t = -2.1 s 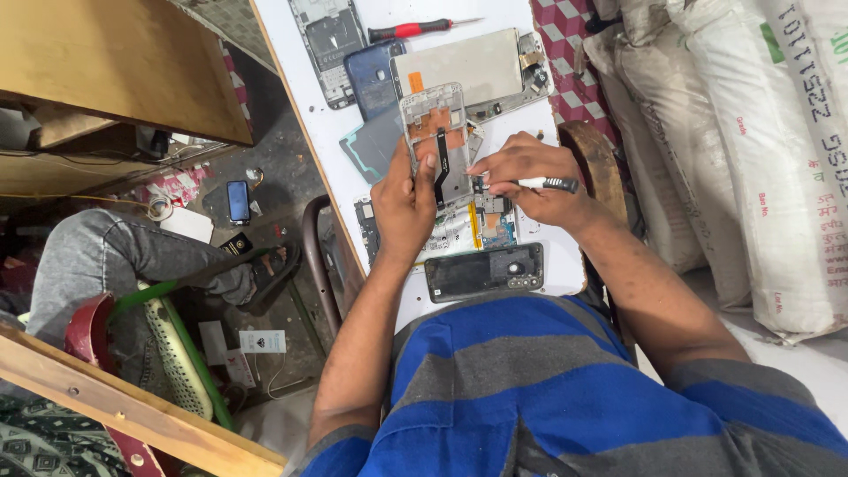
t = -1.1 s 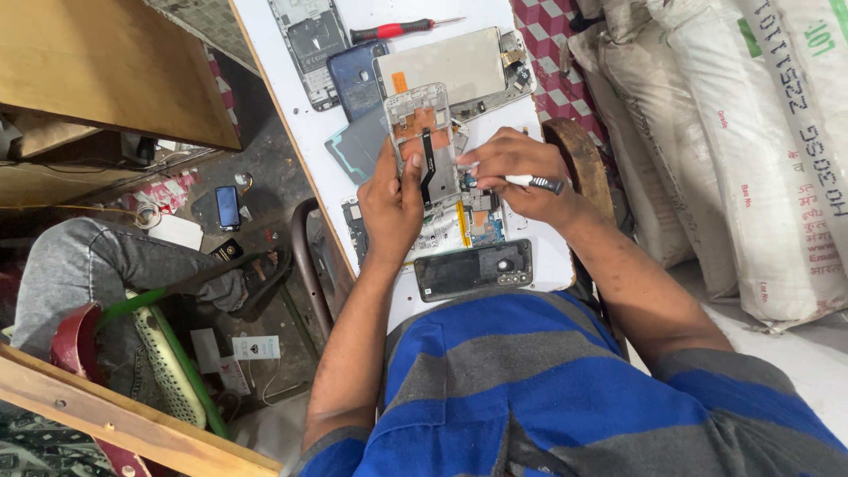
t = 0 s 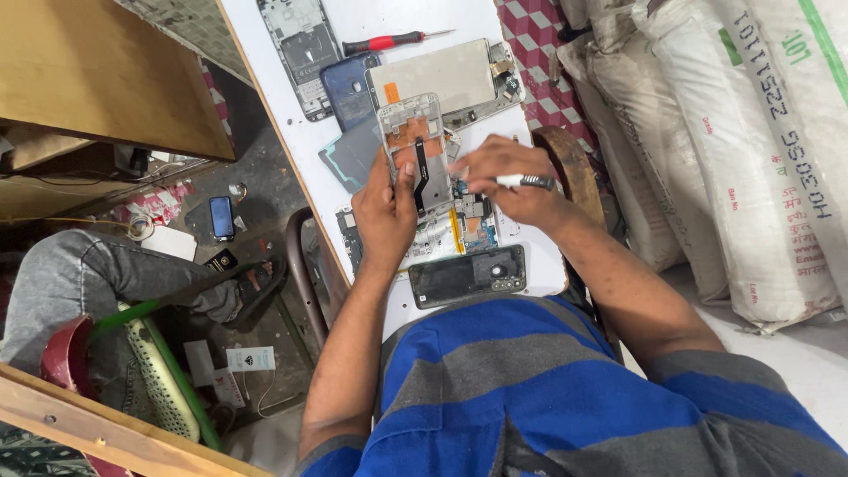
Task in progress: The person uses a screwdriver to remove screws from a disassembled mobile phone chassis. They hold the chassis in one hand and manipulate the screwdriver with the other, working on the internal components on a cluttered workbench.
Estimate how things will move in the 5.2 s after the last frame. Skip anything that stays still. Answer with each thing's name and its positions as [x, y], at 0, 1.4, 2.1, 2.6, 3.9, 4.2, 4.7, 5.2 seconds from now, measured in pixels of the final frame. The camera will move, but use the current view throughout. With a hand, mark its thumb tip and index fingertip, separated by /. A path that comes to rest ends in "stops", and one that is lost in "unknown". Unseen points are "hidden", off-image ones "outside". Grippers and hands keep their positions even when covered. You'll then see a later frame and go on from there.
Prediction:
white and black screwdriver: [509, 180] [510, 185] [504, 193] [499, 188] [507, 160] [500, 171] [504, 163] [499, 172]
right hand: [468, 197]/[467, 191] [470, 206]/[470, 198] [465, 210]/[469, 203] [463, 206]/[463, 195] [473, 179]/[490, 153] [469, 184]/[486, 167] stops

